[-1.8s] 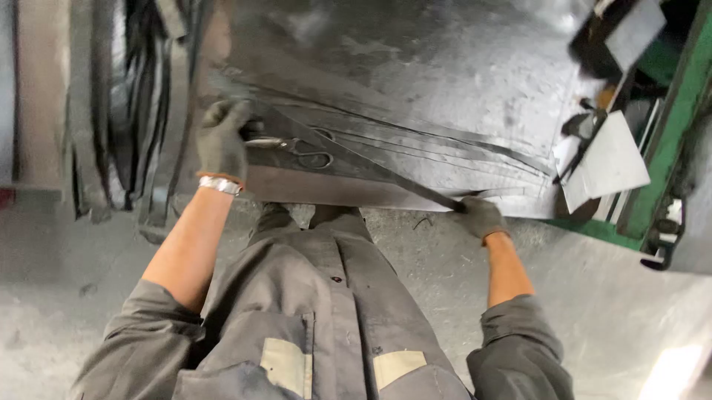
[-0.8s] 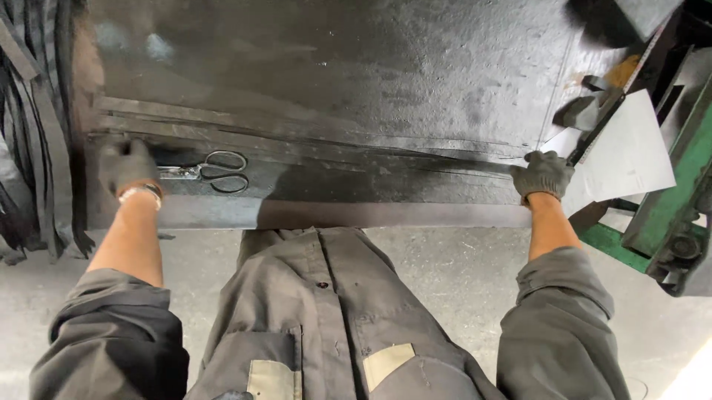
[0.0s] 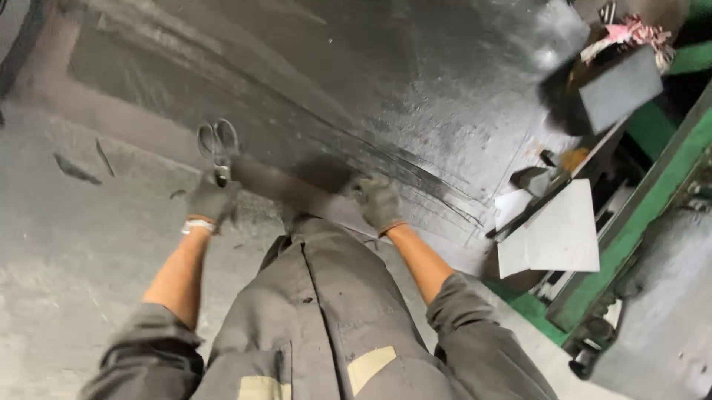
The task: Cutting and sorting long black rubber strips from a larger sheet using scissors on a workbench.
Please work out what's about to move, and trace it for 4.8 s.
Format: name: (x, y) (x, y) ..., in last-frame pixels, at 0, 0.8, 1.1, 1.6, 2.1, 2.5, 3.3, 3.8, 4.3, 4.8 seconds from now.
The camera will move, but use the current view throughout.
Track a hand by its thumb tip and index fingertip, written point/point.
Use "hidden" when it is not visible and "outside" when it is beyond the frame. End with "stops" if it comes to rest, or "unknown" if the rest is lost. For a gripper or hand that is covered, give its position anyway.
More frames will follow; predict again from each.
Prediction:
metal scissors: (220, 163) (395, 274) (463, 271) (513, 258) (513, 256) (503, 254) (498, 251) (493, 250) stops
left hand: (238, 185)/(223, 177) (393, 294)/(380, 289) (447, 287)/(434, 278) (446, 251)/(448, 254) (468, 244)/(457, 244) (476, 246)/(471, 243) (476, 248)/(471, 244) (475, 247)/(473, 245) (472, 246)/(472, 246) (469, 246)/(471, 247)
right hand: (359, 195)/(357, 184) (399, 284)/(400, 267) (471, 287)/(476, 267) (521, 277)/(540, 269) (523, 269)/(534, 265) (513, 269)/(517, 260) (506, 267)/(514, 261) (499, 266)/(510, 260) stops

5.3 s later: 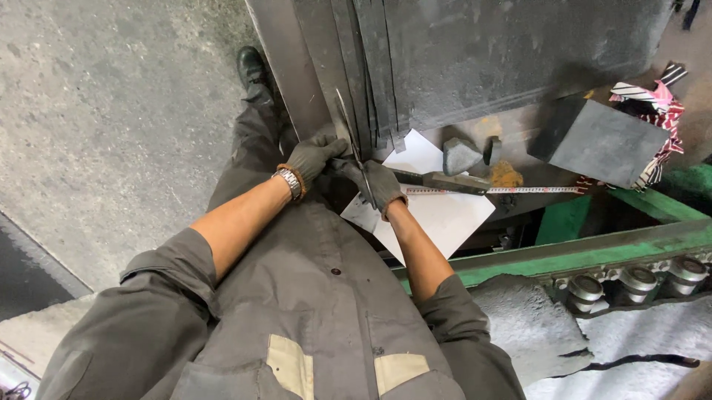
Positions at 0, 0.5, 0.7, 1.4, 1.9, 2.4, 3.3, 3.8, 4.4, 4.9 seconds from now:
metal scissors: (356, 153) (355, 153) (354, 152) (349, 133) (344, 122) (344, 126) (338, 96) (336, 93) (337, 85) (328, 58)
long black rubber strip: (336, 114) (341, 124) (340, 123) (337, 116) (336, 112) (332, 108) (328, 88) (323, 83) (319, 62) (313, 50)
left hand: (344, 140)/(347, 146) (332, 106)/(313, 79) (331, 103)/(312, 79) (332, 105)/(317, 79) (325, 94)/(309, 62) (323, 59)/(300, 39) (320, 57)/(300, 36) (308, 26)/(288, 3) (308, 23)/outside (298, 0)/outside
right hand: (341, 168)/(356, 176) (344, 167)/(360, 178) (346, 169)/(361, 176) (343, 152)/(359, 163) (343, 142)/(352, 148) (342, 143)/(352, 148) (344, 118)/(350, 121) (329, 106)/(347, 122) (337, 104)/(344, 117) (332, 83)/(339, 89)

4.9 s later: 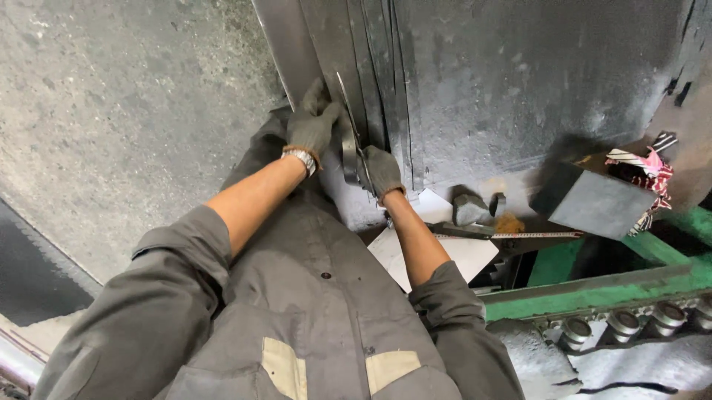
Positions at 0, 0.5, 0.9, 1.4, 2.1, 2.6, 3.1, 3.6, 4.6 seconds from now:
metal scissors: (355, 133) (351, 132) (351, 123) (351, 110) (343, 102) (340, 77) (336, 71) (334, 72) (322, 25)
long black rubber strip: (347, 142) (342, 131) (339, 117) (340, 110) (333, 93) (329, 68) (325, 68) (322, 60) (311, 29)
left hand: (337, 107)/(315, 81) (331, 85)/(330, 89) (332, 90)/(333, 97) (336, 93)/(333, 101) (321, 47)/(321, 55) (322, 44)/(324, 57) outside/(309, 9) outside/(310, 14) outside
right hand: (358, 156)/(364, 159) (356, 154)/(361, 158) (356, 145)/(361, 146) (355, 128)/(359, 130) (344, 127)/(353, 133) (348, 96)/(350, 101) (341, 92)/(346, 101) (333, 91)/(346, 103) (315, 43)/(333, 63)

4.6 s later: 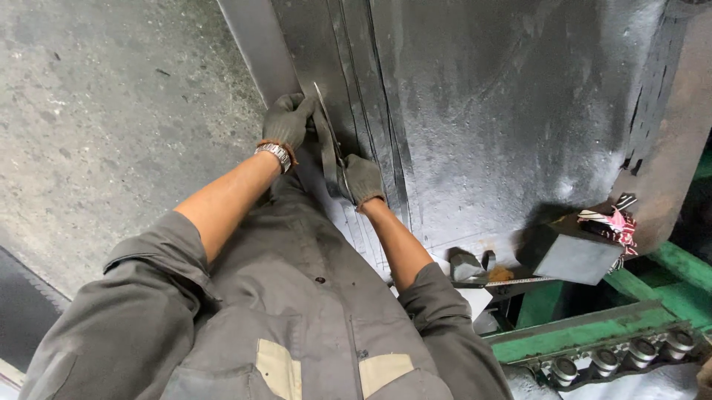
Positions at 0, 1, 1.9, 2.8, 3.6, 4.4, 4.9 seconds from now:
metal scissors: (335, 142) (326, 112) (324, 110) (311, 80) (306, 44) (295, 34) (292, 1)
long black rubber strip: (328, 153) (317, 131) (307, 111) (295, 70) (286, 32) (278, 22) outside
left hand: (311, 98)/(309, 102) (310, 97)/(311, 104) (298, 53)/(297, 64) outside/(286, 18) (279, 0)/(283, 17) outside outside
right hand: (330, 159)/(345, 169) (322, 132)/(338, 139) (320, 129)/(336, 138) (307, 106)/(325, 113) (304, 71)/(318, 81) (297, 63)/(311, 75) (293, 28)/(309, 42)

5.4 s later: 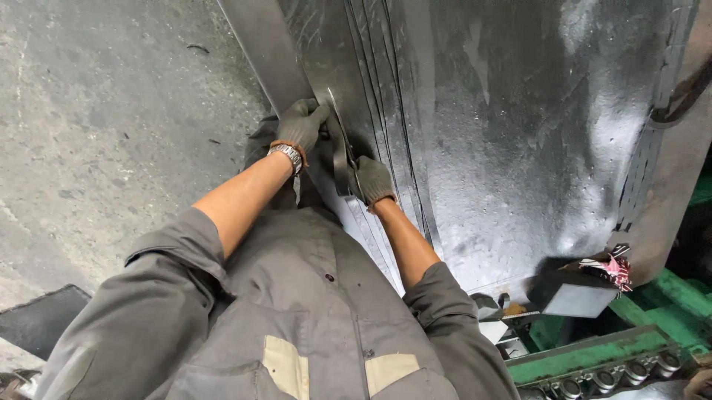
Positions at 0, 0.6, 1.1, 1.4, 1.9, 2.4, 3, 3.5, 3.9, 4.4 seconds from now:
metal scissors: (347, 142) (345, 141) (336, 106) (333, 103) (330, 105) (321, 76) (317, 67) (313, 50) (303, 24) (300, 22)
long black rubber strip: (339, 158) (335, 151) (332, 131) (328, 128) (326, 122) (320, 109) (313, 96) (309, 78) (304, 75) (302, 72)
left hand: (326, 106)/(326, 106) (323, 106)/(320, 107) (325, 102)/(324, 107) (314, 72)/(311, 91) (309, 70)/(311, 73) (313, 70)/(317, 80) (295, 28)/(300, 40) (291, 16)/(295, 26) (287, 7)/(292, 20) outside
right hand: (345, 164)/(357, 170) (345, 165)/(359, 169) (337, 135)/(351, 143) (335, 138)/(349, 147) (338, 139)/(350, 146) (332, 110)/(341, 119) (326, 114)/(338, 119) (324, 99)/(338, 108) (315, 74)/(328, 88) (318, 82)/(328, 91)

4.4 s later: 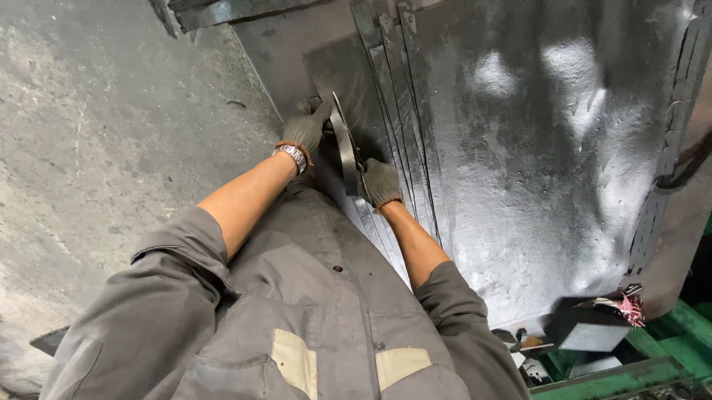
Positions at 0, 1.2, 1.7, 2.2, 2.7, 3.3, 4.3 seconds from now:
metal scissors: (353, 144) (344, 121) (343, 119) (331, 96) (332, 93) (347, 107) (347, 107)
long black rubber strip: (349, 172) (339, 152) (335, 145) (328, 127) (329, 129) (323, 195) (419, 252)
left hand: (330, 102)/(329, 104) (317, 73)/(317, 81) (314, 71)/(317, 82) (314, 72)/(318, 88) (316, 77)/(316, 90) (291, 136)/(295, 132) (394, 37)/(386, 43)
right hand: (359, 168)/(366, 173) (344, 137)/(354, 147) (338, 136)/(353, 147) (330, 116)/(346, 127) (328, 113)/(346, 125) (335, 177)/(332, 166) (429, 387)/(431, 384)

